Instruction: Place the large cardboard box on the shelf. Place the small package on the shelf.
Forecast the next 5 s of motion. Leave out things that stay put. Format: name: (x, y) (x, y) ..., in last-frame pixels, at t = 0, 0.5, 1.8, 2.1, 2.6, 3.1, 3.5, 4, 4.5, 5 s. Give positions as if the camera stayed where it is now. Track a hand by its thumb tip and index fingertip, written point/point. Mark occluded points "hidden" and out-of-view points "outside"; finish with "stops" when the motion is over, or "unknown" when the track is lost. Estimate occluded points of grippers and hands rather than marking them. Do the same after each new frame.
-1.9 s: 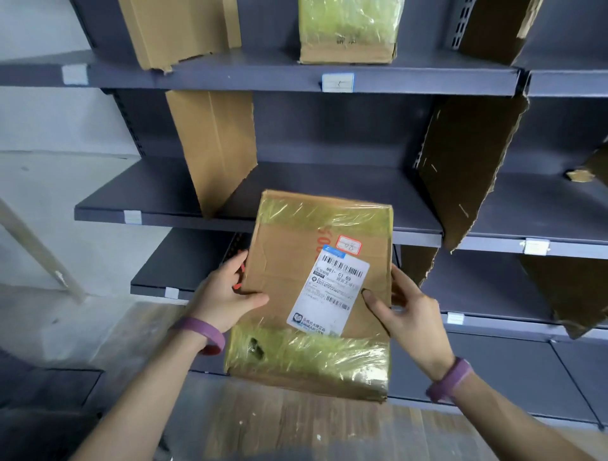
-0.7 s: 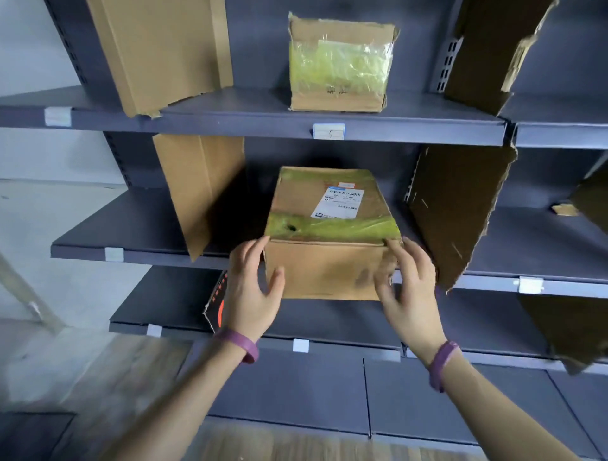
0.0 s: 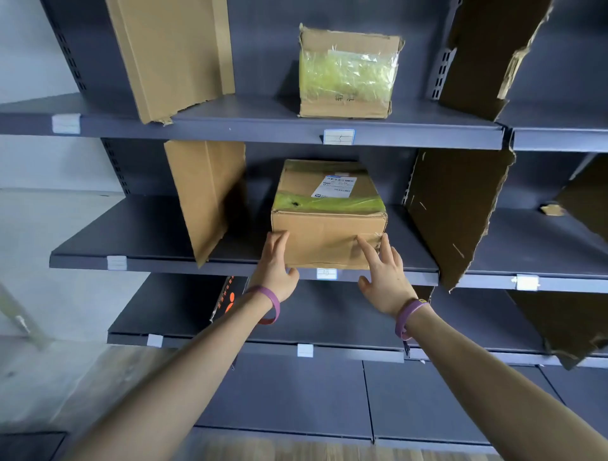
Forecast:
left hand: (291, 267)/(289, 231) (291, 266)/(290, 230) outside outside outside outside unknown
right hand: (365, 275)/(361, 235) (363, 275)/(359, 237) outside unknown

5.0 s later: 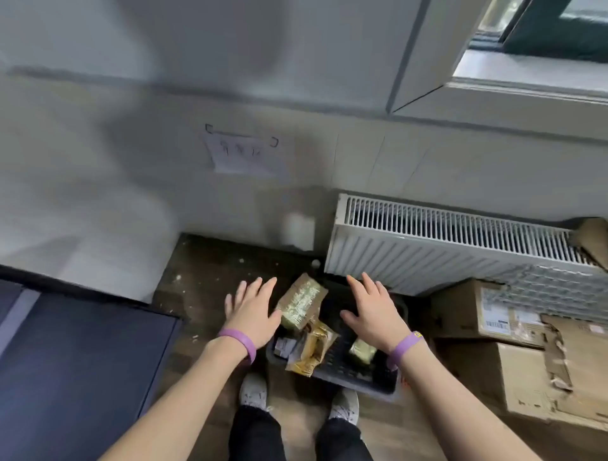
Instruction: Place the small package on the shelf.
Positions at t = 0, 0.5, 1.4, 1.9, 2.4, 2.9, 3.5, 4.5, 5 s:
long narrow yellow-taped package: (301, 301) (303, 301) (303, 286) (302, 259) (307, 215) (315, 215) (304, 213) (178, 247) outside
left hand: (278, 304)/(273, 273) (280, 307)/(283, 290) (272, 295)/(274, 258) (286, 261)/(259, 221) (282, 165)/(237, 165) (268, 207)/(251, 150) (293, 214)/(270, 163) (127, 259)/(112, 239) outside
right hand: (342, 309)/(350, 273) (304, 319)/(312, 299) (299, 301)/(310, 276) (322, 243)/(336, 217) (323, 250)/(353, 203) (358, 206)/(388, 184) (316, 223)/(316, 196) (153, 250)/(134, 241) outside

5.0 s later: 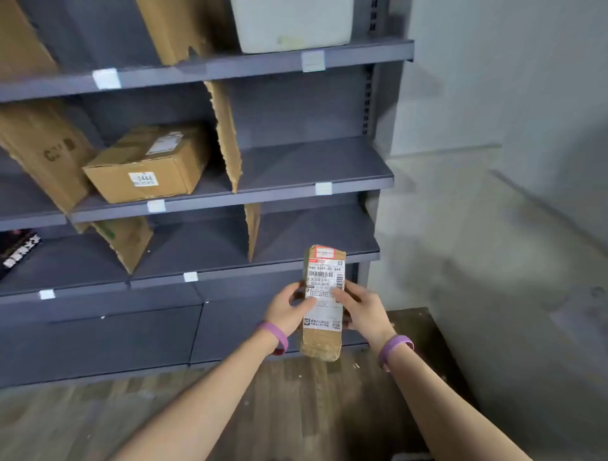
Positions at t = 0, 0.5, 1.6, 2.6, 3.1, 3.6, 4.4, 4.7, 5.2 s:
long narrow yellow-taped package: (324, 301) (125, 342) outside outside outside outside outside outside outside
left hand: (315, 297)/(312, 285) (112, 343)/(118, 331) outside outside outside outside outside outside outside
right hand: (334, 289)/(327, 281) (132, 328)/(120, 326) outside outside outside outside outside outside outside

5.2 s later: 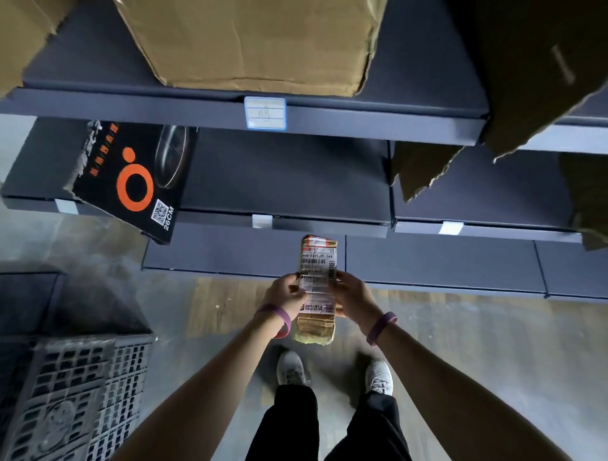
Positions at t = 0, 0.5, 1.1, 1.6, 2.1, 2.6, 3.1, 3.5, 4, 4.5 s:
long narrow yellow-taped package: (316, 289) (462, 307) (503, 294) (480, 285) (569, 284) (570, 204) (586, 202) (560, 188) (583, 187) outside
left hand: (309, 292)/(308, 282) (421, 304)/(418, 294) (459, 296)/(451, 285) (443, 289)/(436, 278) (515, 286)/(494, 267) (520, 206)/(506, 184) (512, 236)/(510, 204) (503, 196)/(505, 175) (514, 218)/(508, 193) outside
right hand: (327, 281)/(318, 276) (446, 291)/(438, 290) (481, 282)/(471, 281) (462, 277)/(454, 277) (530, 264)/(519, 262) (540, 208)/(539, 188) (542, 241)/(536, 213) (535, 206)/(520, 182) (558, 217)/(553, 185) outside

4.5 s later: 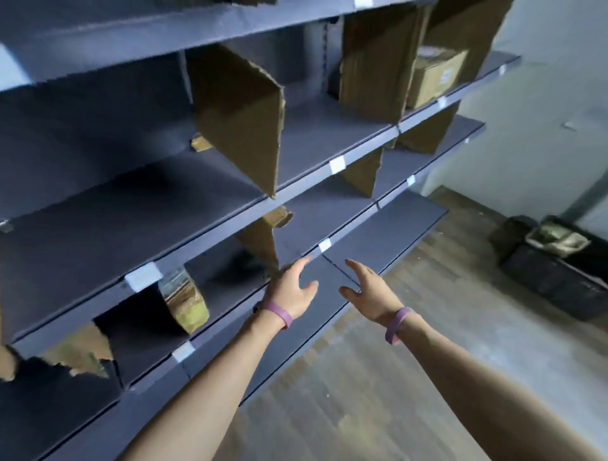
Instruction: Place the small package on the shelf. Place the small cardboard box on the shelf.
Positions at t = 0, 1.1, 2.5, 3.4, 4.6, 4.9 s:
small crumpled cardboard box: (568, 244) (568, 244) (568, 244) (568, 244) outside outside
left hand: (315, 281)/(310, 258) (603, 242)/(597, 222) outside (576, 220)/(568, 219) outside outside
right hand: (340, 290)/(347, 261) outside outside (600, 231)/(602, 232) outside outside

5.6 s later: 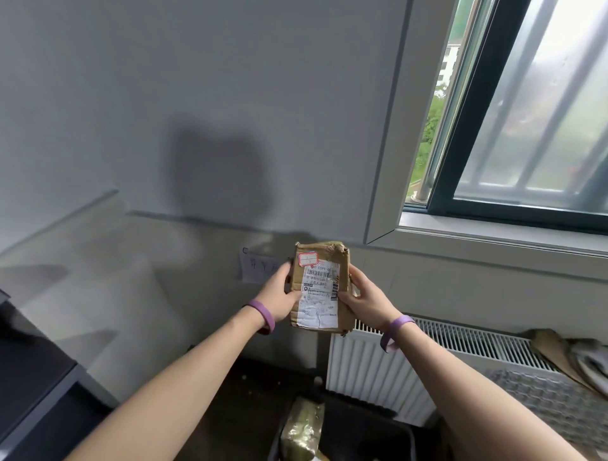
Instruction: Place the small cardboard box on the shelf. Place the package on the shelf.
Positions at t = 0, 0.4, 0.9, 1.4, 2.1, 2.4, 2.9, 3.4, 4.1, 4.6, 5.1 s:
small crumpled cardboard box: (320, 287) (305, 290) (185, 361) outside outside outside outside outside outside outside hidden
left hand: (301, 289)/(302, 264) (286, 294)/(285, 268) (159, 377)/(146, 343) outside outside outside outside outside outside (126, 401)/(128, 373) (263, 408)/(265, 382)
right hand: (339, 294)/(337, 262) (324, 296)/(321, 265) (208, 357)/(193, 335) outside outside outside outside outside outside (191, 385)/(194, 361) (324, 430)/(327, 404)

